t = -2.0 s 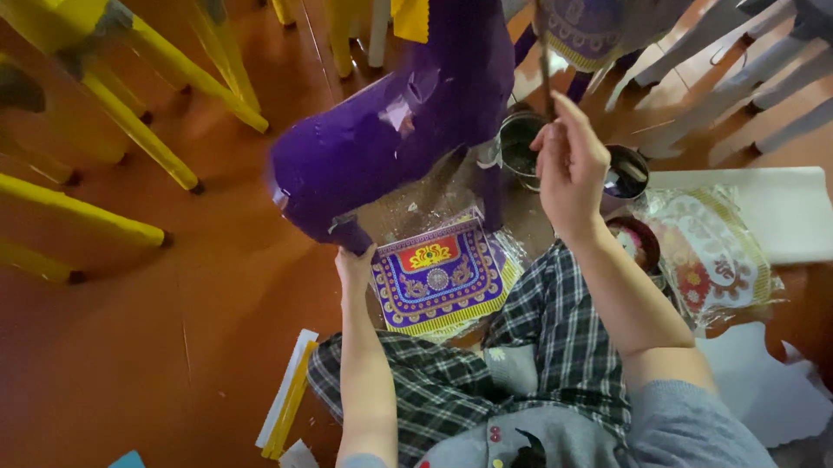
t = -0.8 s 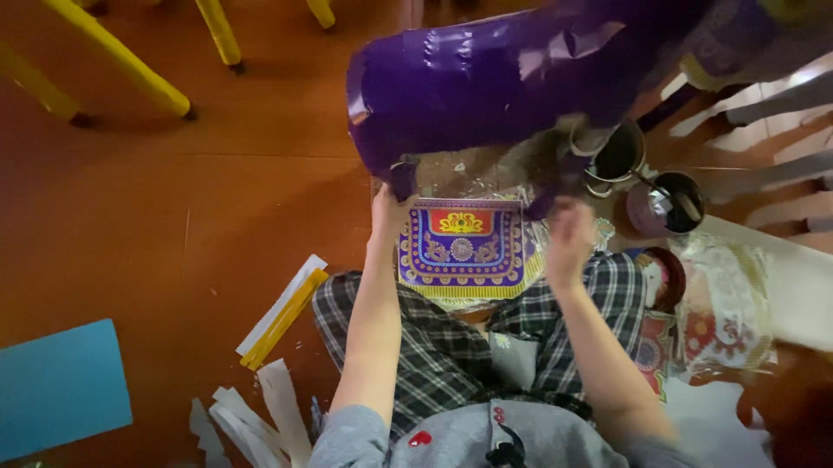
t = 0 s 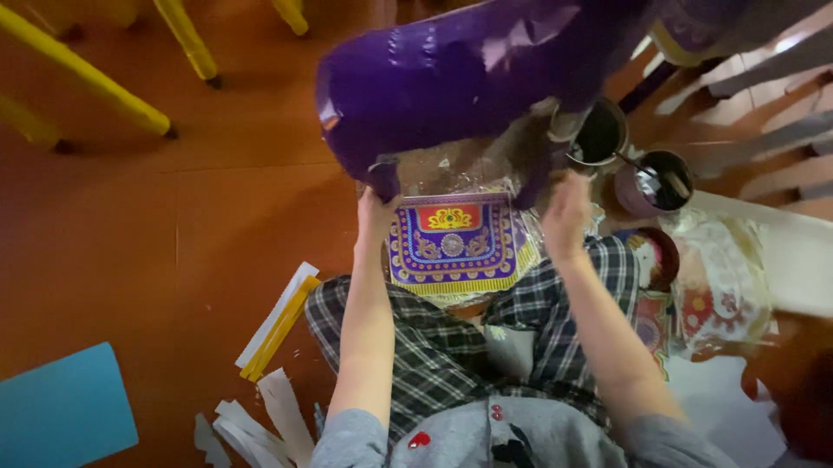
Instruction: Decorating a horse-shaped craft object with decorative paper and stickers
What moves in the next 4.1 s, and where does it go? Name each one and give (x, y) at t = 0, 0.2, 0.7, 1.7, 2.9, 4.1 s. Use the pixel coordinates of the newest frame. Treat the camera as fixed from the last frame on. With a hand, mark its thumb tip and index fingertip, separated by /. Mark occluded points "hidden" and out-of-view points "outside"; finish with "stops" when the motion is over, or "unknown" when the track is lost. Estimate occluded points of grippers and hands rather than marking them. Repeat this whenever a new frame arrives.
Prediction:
purple paper horse: (469, 75) (461, 82) (431, 96) (373, 164) stops
thin dark glue stick: (581, 153) (615, 137) hidden hidden hidden hidden
left hand: (402, 197)/(387, 181) (403, 195)/(383, 186) (404, 204)/(384, 198) (415, 252)/(420, 226) (397, 248)/(386, 228) outside
right hand: (562, 185)/(554, 175) (619, 161)/(617, 157) (613, 156)/(614, 158) (494, 249)/(483, 236) (491, 262)/(487, 255) (550, 219)/(562, 242)

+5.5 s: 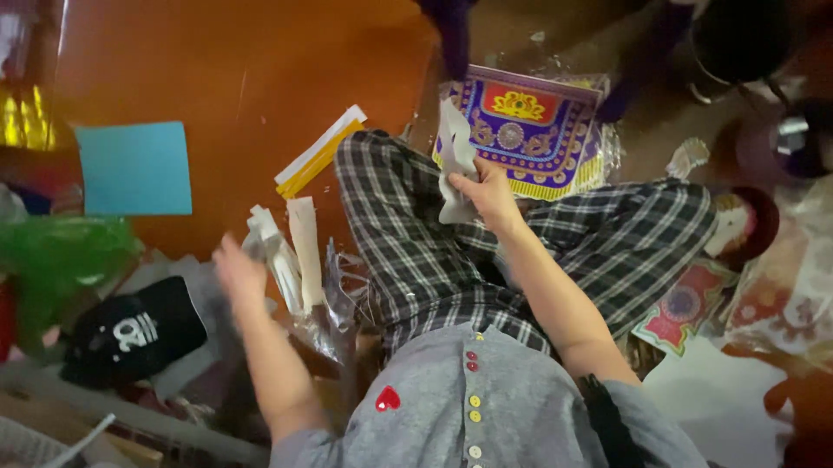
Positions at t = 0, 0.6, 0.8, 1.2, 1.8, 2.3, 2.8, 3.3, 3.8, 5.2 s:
purple paper horse: (453, 26) (453, 26) (453, 26) (453, 26) (453, 26) (453, 26) (453, 26) (453, 26) (453, 26) outside
purple and red ornate saddle paper: (518, 133) (518, 133) (518, 133) (518, 133) (518, 133) (518, 133) (509, 140) (564, 131) (528, 54) outside
gray scalloped paper strip: (456, 161) (478, 166) (484, 154) (496, 149) (505, 151) (505, 152) (500, 155) (561, 128) (521, 56) outside
left hand: (267, 257)/(237, 234) (500, 123)/(495, 95) (502, 96)/(497, 91) (500, 88)/(514, 72) (520, 131)/(531, 90) (524, 103)/(532, 81) (512, 103)/(518, 90) (480, 89)/(483, 79) outside outside
right hand: (448, 181)/(455, 165) (479, 163)/(486, 148) (496, 141)/(499, 134) (504, 134)/(507, 134) (519, 162)/(518, 144) (552, 131)/(555, 128) (547, 118)/(567, 101) (600, 103)/(613, 74) outside outside

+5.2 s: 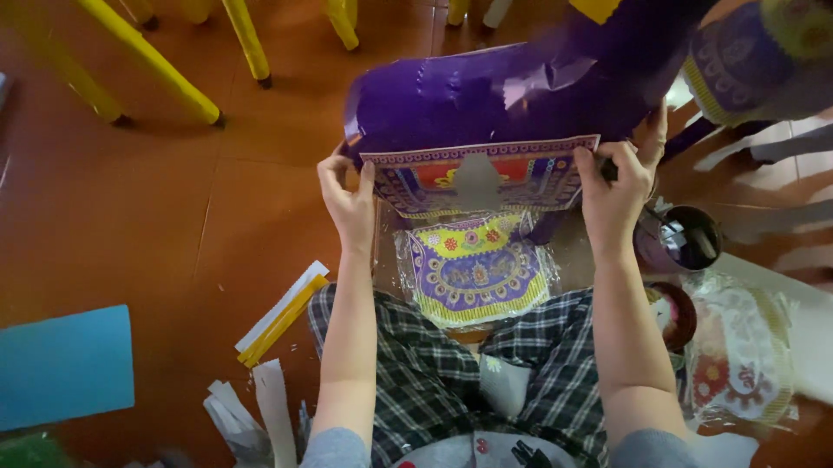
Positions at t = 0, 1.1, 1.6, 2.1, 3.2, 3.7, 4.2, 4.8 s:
purple paper horse: (501, 101) (525, 102) (519, 101) (405, 121) stops
gray scalloped paper strip: outside outside outside outside (177, 460) (200, 463) stops
left hand: (368, 162)/(350, 160) (499, 101)/(477, 70) (504, 89)/(479, 52) (456, 69)/(440, 25) (193, 432)/(198, 433) (236, 366)/(237, 365) (308, 266)/(313, 253) (326, 272)/(300, 267)
right hand: (585, 139)/(596, 160) (580, 130)/(696, 68) (613, 125)/(709, 62) (595, 228)/(601, 205) (564, 281)/(566, 294) (559, 285)/(561, 285) (582, 291)/(584, 294) (580, 285)/(583, 286)

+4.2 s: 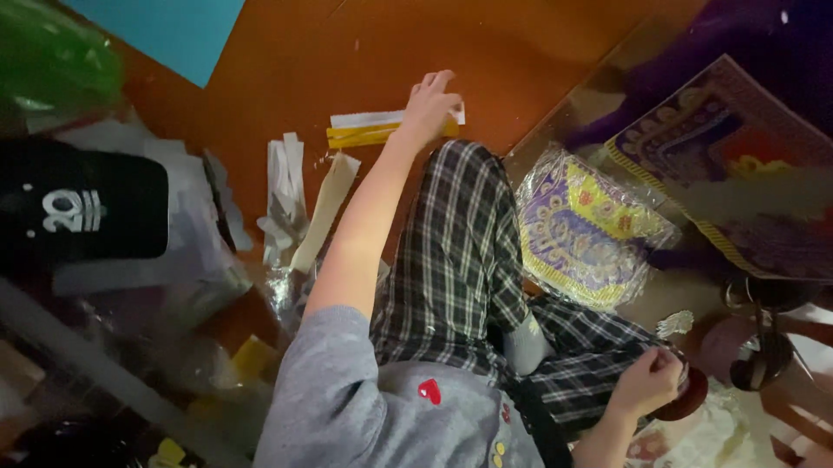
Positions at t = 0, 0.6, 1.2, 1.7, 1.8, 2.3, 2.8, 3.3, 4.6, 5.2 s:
bunch of yellow and white paper strips: (384, 127) (387, 123) (386, 124) (383, 123) (386, 125) (384, 123) (384, 109) (400, 133) (340, 65) (340, 65)
purple paper tail strip with white back: hidden hidden hidden hidden hidden hidden (433, 93) (445, 145) (592, 268) (562, 261)
left hand: (444, 113)/(459, 104) (454, 134)/(436, 107) (445, 113)/(429, 86) (430, 89)/(418, 96) (428, 90)/(417, 98) (436, 105)/(430, 78) (427, 97)/(423, 92) (423, 113)/(419, 106) (576, 254)/(578, 244) (575, 227)/(581, 221)
right hand: (659, 349)/(658, 352) (656, 340)/(658, 343) (653, 338)/(655, 341) (656, 338)/(655, 343) (655, 339)/(655, 342) (654, 341)/(654, 341) (568, 250)/(570, 238) (459, 144)/(467, 142) (637, 298)/(638, 286) (727, 316)/(740, 309)

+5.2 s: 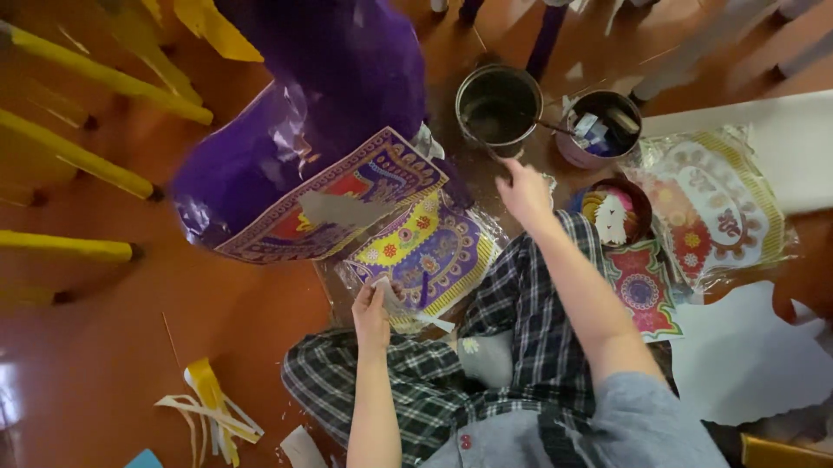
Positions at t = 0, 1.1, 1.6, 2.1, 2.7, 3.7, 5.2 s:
purple paper horse: (306, 137) (306, 137) (306, 137) (306, 137) (338, 125) (422, 158) (421, 155)
thin dark glue stick: hidden (438, 319) (441, 295) (517, 142) (557, 134) stops
purple paper tail strip with white back: (410, 302) (393, 344) (392, 316) (377, 298) (271, 365) (347, 277) hidden
left hand: (381, 286)/(381, 276) (397, 345)/(380, 317) (395, 319)/(380, 290) (371, 298)/(360, 278) (256, 367)/(248, 356) (310, 278)/(305, 263) (366, 295)/(321, 268)
right hand: (503, 178)/(502, 163) (489, 357)/(472, 348) (484, 328)/(468, 319) (543, 182)/(539, 164) (317, 269)/(322, 244) (439, 299)/(433, 283) (430, 308)/(418, 282)

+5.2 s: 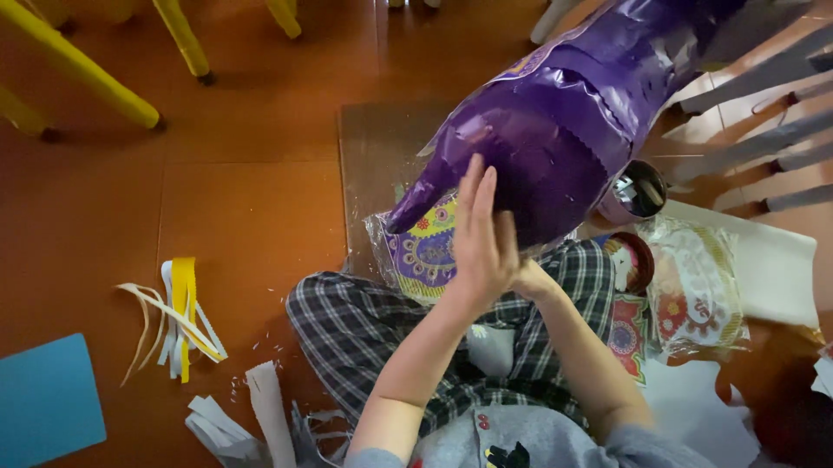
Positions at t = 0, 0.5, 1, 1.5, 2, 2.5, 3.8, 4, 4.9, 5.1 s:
purple paper horse: (553, 130) (552, 135) (545, 133) (539, 127) (471, 129) (411, 115) (363, 67) stops
plastic bag of white ornate papers: (694, 289) (694, 289) (694, 289) (694, 289) (694, 289) (694, 289) (697, 301) (695, 305) (700, 302) (715, 300)
left hand: (509, 213)/(492, 171) (547, 209)/(555, 165) (548, 209)/(559, 166) (450, 280)/(449, 245) (407, 257)/(395, 247) (394, 231)/(381, 217) (391, 274)/(373, 250) (410, 282)/(390, 257) (442, 296)/(439, 289) (448, 299)/(446, 293)
right hand: (484, 274)/(478, 248) (480, 278)/(474, 243) (484, 271)/(481, 247) (474, 272)/(469, 254) (529, 239)/(541, 222) (520, 202)/(540, 177) (646, 358)/(667, 360) (655, 364)/(661, 366) (668, 363)/(667, 381) (702, 362)/(700, 377)

